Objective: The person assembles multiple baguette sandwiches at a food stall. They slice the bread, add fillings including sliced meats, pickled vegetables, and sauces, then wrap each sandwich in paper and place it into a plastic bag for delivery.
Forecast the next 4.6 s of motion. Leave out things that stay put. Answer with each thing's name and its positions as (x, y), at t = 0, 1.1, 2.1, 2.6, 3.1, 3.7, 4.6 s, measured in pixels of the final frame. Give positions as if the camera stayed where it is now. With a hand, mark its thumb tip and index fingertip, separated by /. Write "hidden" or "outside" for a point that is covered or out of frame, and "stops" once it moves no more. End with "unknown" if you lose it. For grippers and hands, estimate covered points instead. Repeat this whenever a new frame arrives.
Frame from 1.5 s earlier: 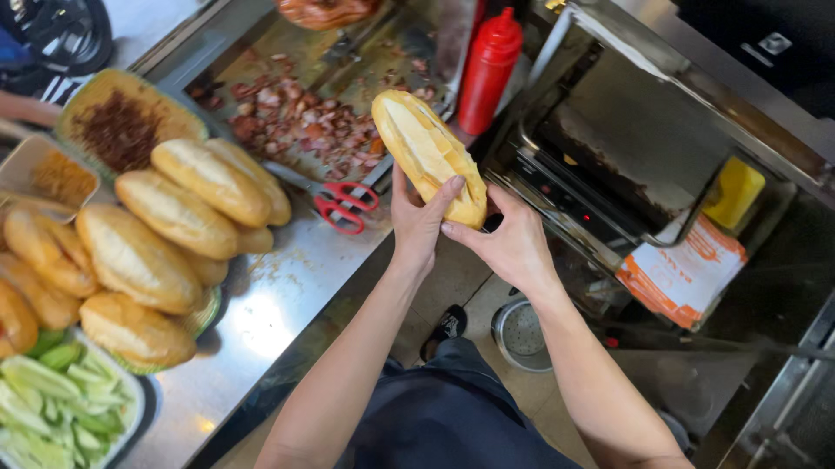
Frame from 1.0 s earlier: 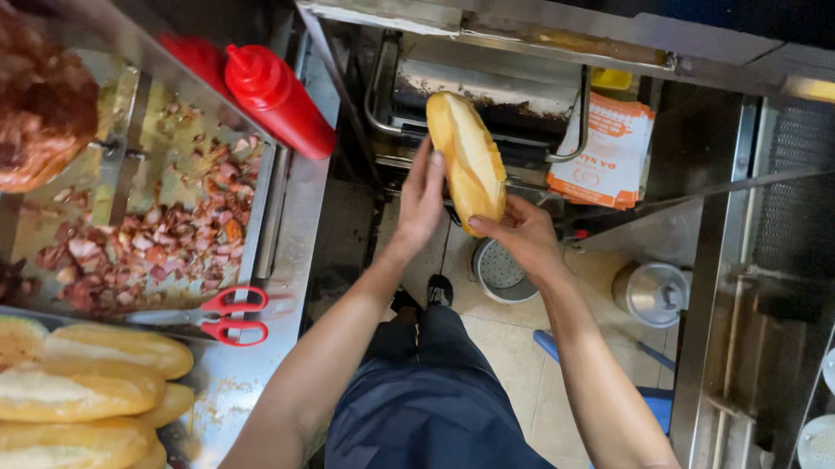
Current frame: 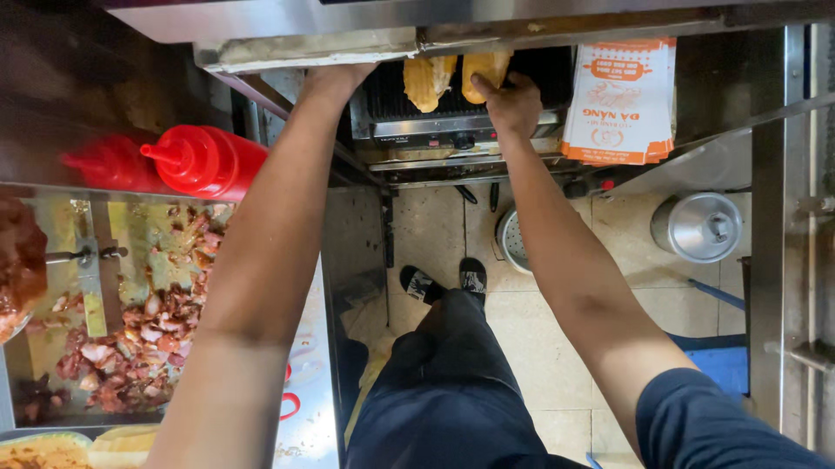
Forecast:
filled baguette sandwich: (484, 72) (404, 232) hidden hidden hidden hidden hidden
left hand: (394, 27)/(381, 4) (340, 288)/(294, 247) outside outside outside outside outside
right hand: (472, 78)/(489, 86) (341, 257)/(331, 253) outside outside outside outside outside

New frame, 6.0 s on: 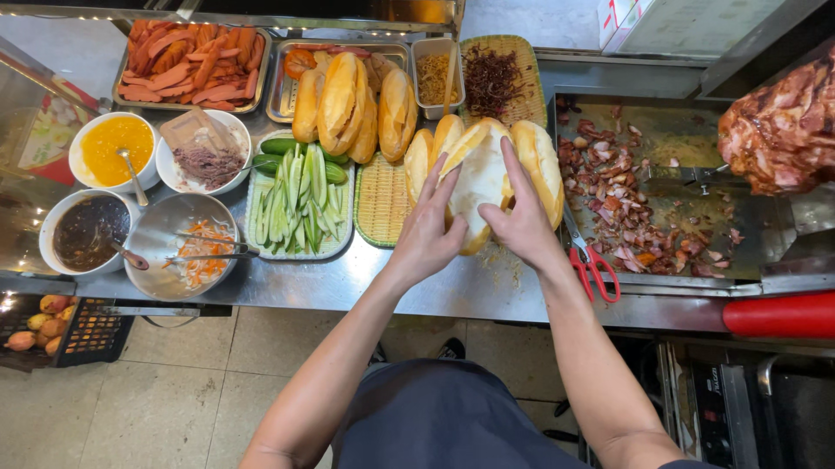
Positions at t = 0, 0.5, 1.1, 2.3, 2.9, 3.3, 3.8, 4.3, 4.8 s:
split baguette: (476, 182) (486, 179) (478, 142) (449, 156) stops
left hand: (461, 220)/(456, 165) (476, 206)/(465, 156) (429, 199)/(390, 168) (473, 257)/(491, 227) outside outside (523, 424)/(523, 376) (51, 282)/(31, 232) outside
right hand: (484, 208)/(505, 137) (496, 201)/(512, 131) (481, 138)/(492, 94) (515, 284)/(509, 237) outside outside (552, 392)/(551, 397) (55, 197)/(79, 186) outside

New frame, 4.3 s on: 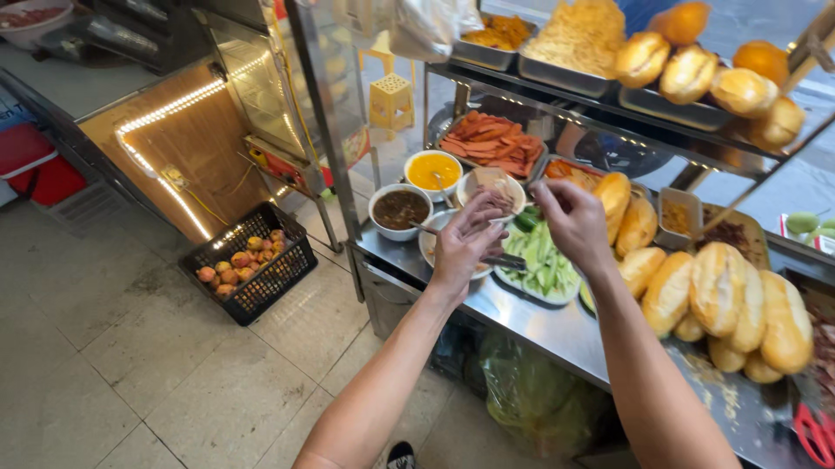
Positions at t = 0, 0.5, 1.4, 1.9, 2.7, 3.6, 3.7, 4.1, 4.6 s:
clear plastic bag: hidden (551, 21) (506, 2) (578, 32) (646, 386) (663, 394) (645, 393) (595, 354) (631, 330)
left hand: (494, 228)/(488, 200) (488, 142)/(496, 134) (486, 35)/(473, 39) (498, 50)/(485, 46) (672, 338)/(672, 345) (627, 345)/(620, 353) (626, 342)/(620, 346) (640, 346)/(638, 350) (563, 261)/(558, 269)
right hand: (540, 192)/(537, 193) outside outside (569, 11)/(557, 9) (682, 354)/(688, 343) (760, 391)/(749, 386) (723, 384)/(747, 376) (639, 354)/(636, 351) (741, 389)/(750, 396)

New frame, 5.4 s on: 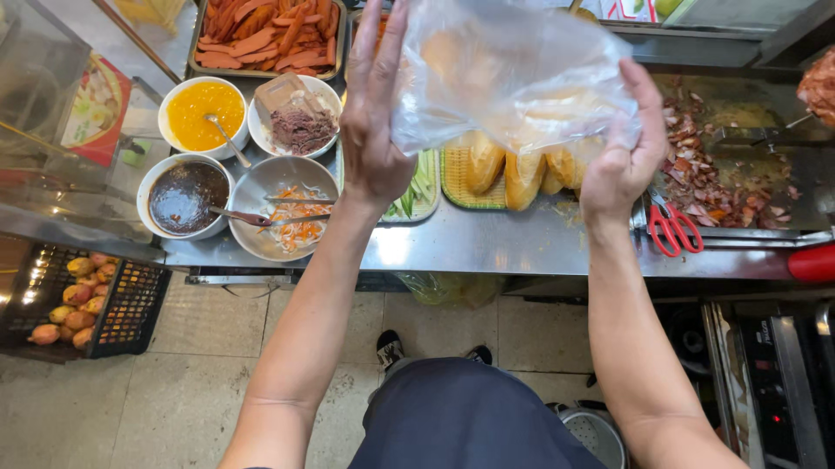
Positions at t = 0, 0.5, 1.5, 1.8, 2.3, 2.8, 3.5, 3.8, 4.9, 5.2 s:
clear plastic bag: (509, 78) (484, 140) stops
white and orange paper sandwich sleeve: hidden hidden outside outside outside (737, 395) (488, 199) (486, 213) (803, 428) outside
metal tongs: (300, 210) (300, 210) (300, 210) (300, 210) (300, 210) (300, 210) (300, 210) (322, 208) outside outside
left hand: (421, 112)/(394, 49) (493, 189)/(467, 144) outside outside outside (748, 350)/(722, 356) (454, 221)/(451, 226) (459, 236)/(447, 223) (798, 424)/(784, 404) (826, 410)/outside
right hand: (609, 126)/(611, 82) (530, 195)/(541, 167) outside outside outside (789, 382)/(797, 378) (384, 214)/(379, 194) (356, 217)/(362, 192) outside outside

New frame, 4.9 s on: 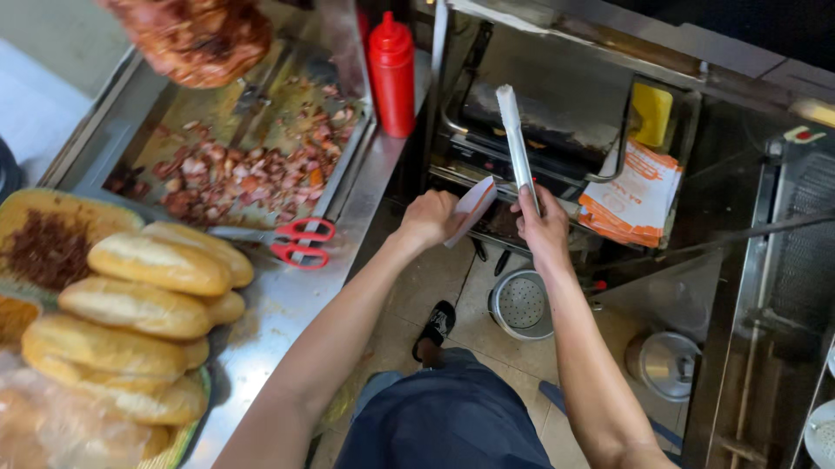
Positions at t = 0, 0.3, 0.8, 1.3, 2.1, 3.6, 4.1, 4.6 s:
sandwich press lid: (545, 98) (537, 107) (546, 118) (553, 111) (543, 118) (549, 111) (550, 109) hidden
white and orange paper sandwich sleeve: (471, 211) (492, 158) (484, 171) (497, 162) (485, 175) (484, 173) (480, 167) hidden
metal tongs: (517, 150) (539, 182) (542, 164) (546, 137) (542, 148) (531, 163) (528, 190) (536, 160)
left hand: (465, 216)/(452, 211) (477, 167)/(474, 153) (472, 170)/(472, 156) (486, 155)/(491, 148) (477, 165)/(475, 152) (476, 166)/(475, 150) (472, 160)/(473, 146) (504, 38)/(500, 24)
right hand: (522, 191)/(517, 188) (548, 215)/(539, 213) (550, 200)/(544, 198) (553, 171)/(547, 174) (549, 179)/(540, 177) (542, 194)/(534, 191) (548, 220)/(535, 216) (545, 189)/(538, 186)

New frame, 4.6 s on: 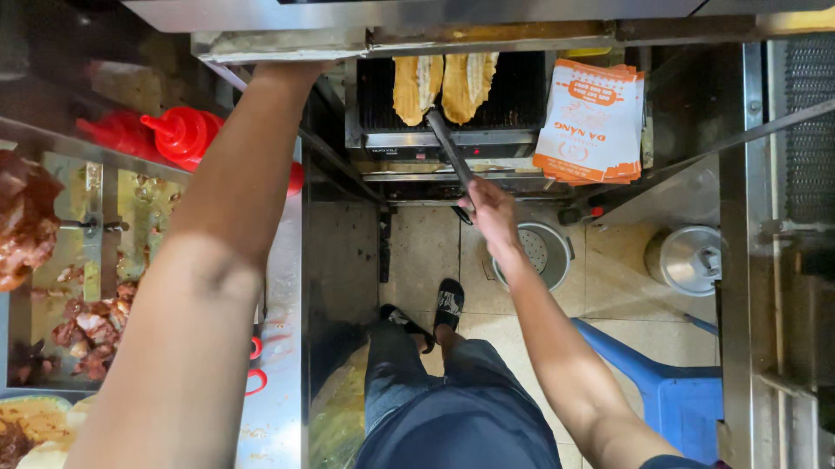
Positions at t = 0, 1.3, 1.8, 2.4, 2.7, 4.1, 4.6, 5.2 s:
toasted flattened baguette sandwich: (416, 86) (461, 235) (179, 392) outside outside outside outside outside
sandwich press lid: hidden (455, 91) (437, 78) stops
white and orange paper sandwich sleeve: hidden (398, 185) (5, 373) outside outside outside outside outside
metal tongs: (453, 156) (516, 276) (331, 326) (191, 421) (134, 448) (182, 438) stops
left hand: (355, 39)/(345, 21) (393, 181)/(381, 173) (36, 403)/(33, 386) outside outside outside outside outside
right hand: (473, 186)/(467, 182) (556, 311)/(544, 291) (394, 328)/(364, 310) (222, 421)/(208, 396) (153, 442)/(142, 424) outside outside outside

